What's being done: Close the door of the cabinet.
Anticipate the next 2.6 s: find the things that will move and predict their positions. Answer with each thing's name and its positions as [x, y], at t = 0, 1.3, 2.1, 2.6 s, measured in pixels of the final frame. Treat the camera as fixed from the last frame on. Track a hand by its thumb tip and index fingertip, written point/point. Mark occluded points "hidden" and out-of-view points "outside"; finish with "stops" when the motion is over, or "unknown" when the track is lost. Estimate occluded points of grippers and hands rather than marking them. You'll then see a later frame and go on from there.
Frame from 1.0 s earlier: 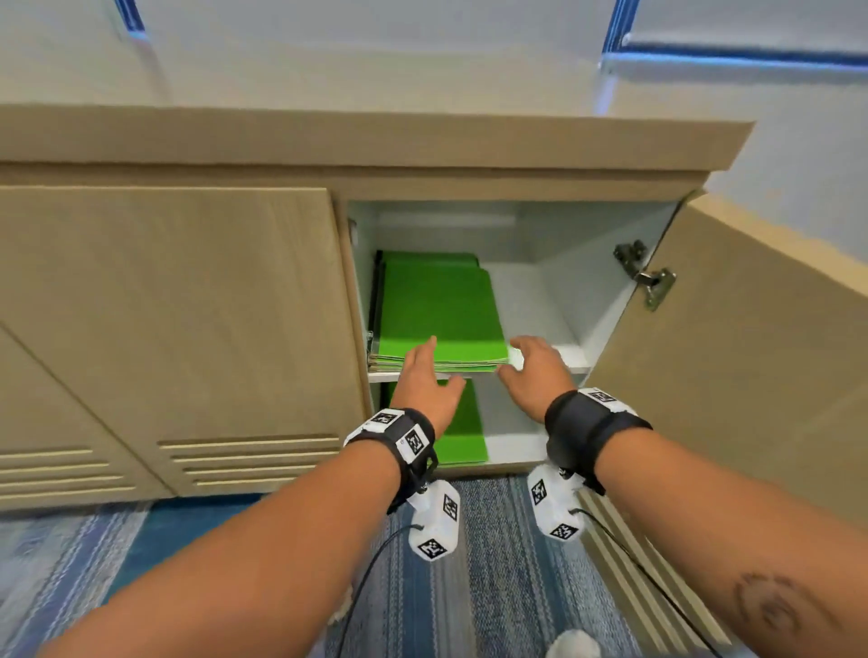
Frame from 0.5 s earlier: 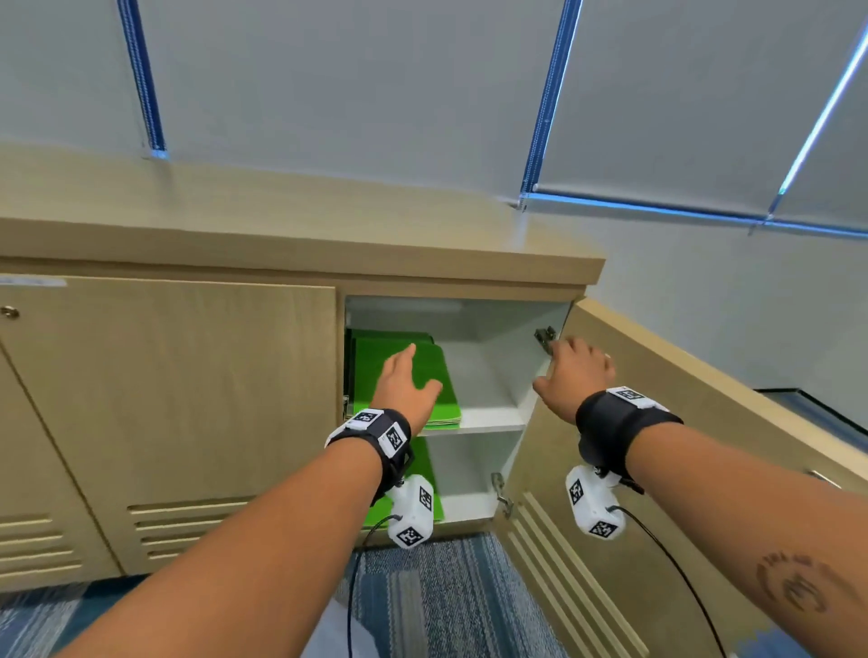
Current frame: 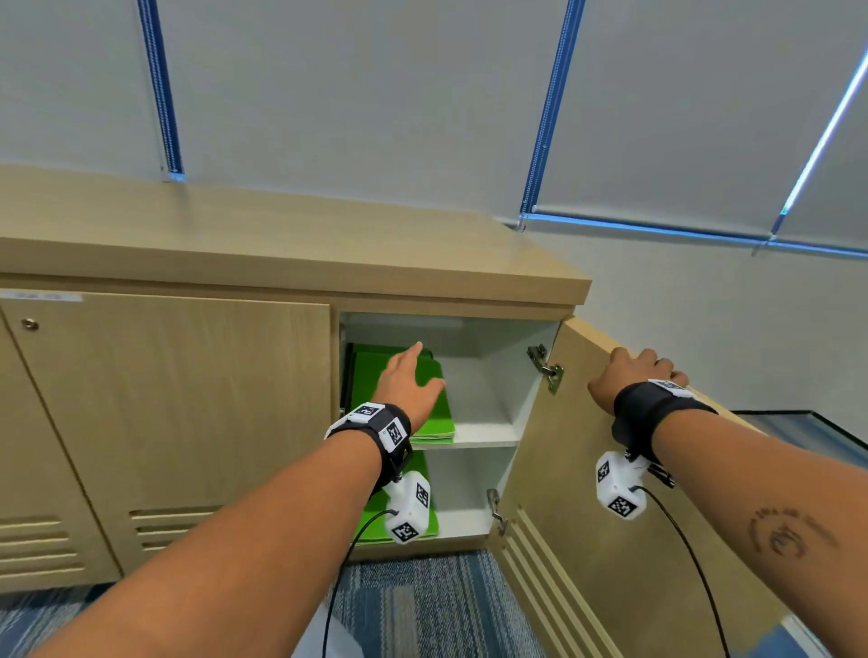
light wooden cabinet door with vent slats: [631, 522] [441, 479] [441, 433] [443, 425]
left hand: [439, 377]/[418, 340] [393, 387]/[402, 374] [353, 323]/[375, 266] [350, 314]/[366, 262]
right hand: [600, 402]/[618, 371] [445, 361]/[450, 347] [388, 316]/[392, 312] [400, 313]/[398, 313]

